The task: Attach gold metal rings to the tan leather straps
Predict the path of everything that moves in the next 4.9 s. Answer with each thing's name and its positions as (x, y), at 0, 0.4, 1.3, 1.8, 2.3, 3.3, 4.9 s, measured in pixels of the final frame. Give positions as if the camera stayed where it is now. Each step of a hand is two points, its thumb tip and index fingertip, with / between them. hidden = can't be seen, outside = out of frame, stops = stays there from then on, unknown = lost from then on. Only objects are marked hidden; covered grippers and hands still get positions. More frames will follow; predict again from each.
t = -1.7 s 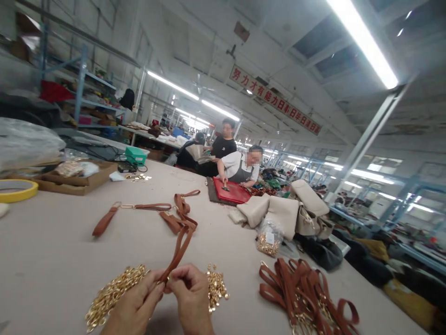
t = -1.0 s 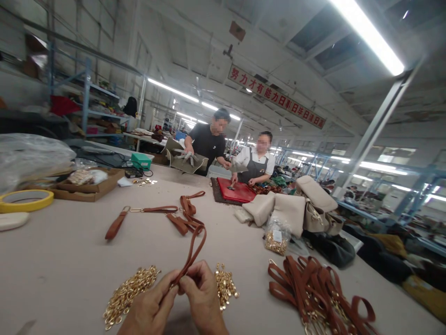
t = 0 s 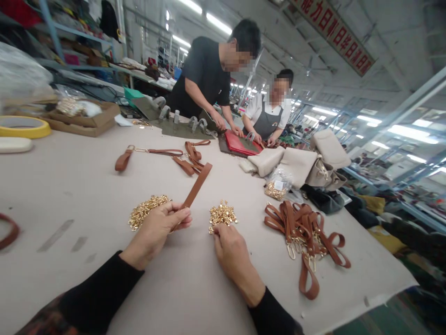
tan leather strap with gold ring: (191, 196) (194, 202) (205, 205) (209, 209) (206, 208) (212, 208) hidden
left hand: (193, 208)/(189, 209) (195, 209)/(194, 211) (201, 217)/(204, 217) (202, 221)/(208, 219) (205, 221)/(202, 228) (205, 221)/(209, 215) unknown
right hand: (220, 234)/(213, 233) (217, 234)/(211, 232) (206, 218)/(198, 226) (205, 220)/(199, 226) (204, 225)/(208, 218) (201, 220)/(189, 216) (128, 251)/(129, 227)

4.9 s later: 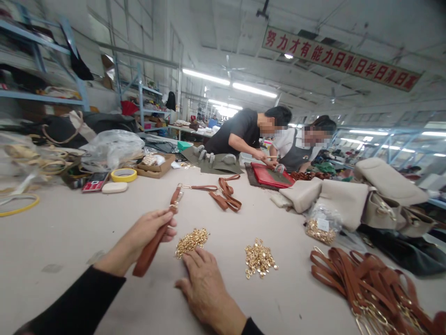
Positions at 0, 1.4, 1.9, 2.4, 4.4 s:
right hand: (178, 282)/(180, 258) (220, 257)/(221, 259) (222, 263)/(229, 258) (223, 263)/(230, 258) (252, 279)/(241, 267)

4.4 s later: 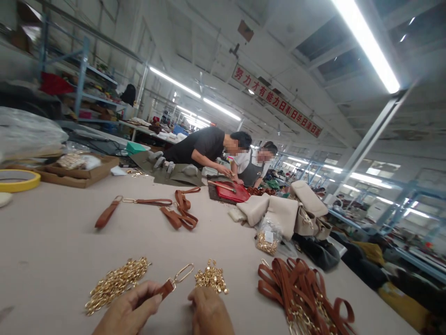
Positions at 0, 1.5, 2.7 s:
left hand: (168, 292)/(167, 301) (174, 300)/(182, 295) unknown
right hand: (200, 315)/(189, 301) (177, 298)/(177, 298) (164, 318)/(152, 297)

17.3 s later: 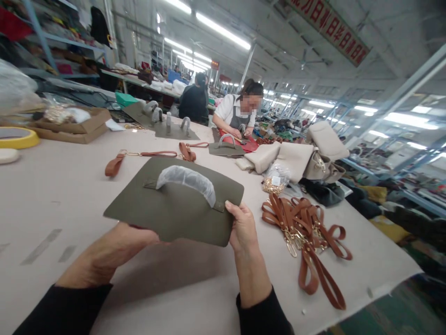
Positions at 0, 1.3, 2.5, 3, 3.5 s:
olive bag panel with plastic-wrapped handle and cream lining: (177, 202) (191, 190) (110, 269) (142, 258) (173, 206)
left hand: (162, 219)/(166, 201) (167, 205)/(165, 201) unknown
right hand: (226, 204)/(227, 198) (222, 206)/(224, 198) (212, 232)/(207, 244) (206, 245)/(208, 244) (202, 224)/(207, 215)

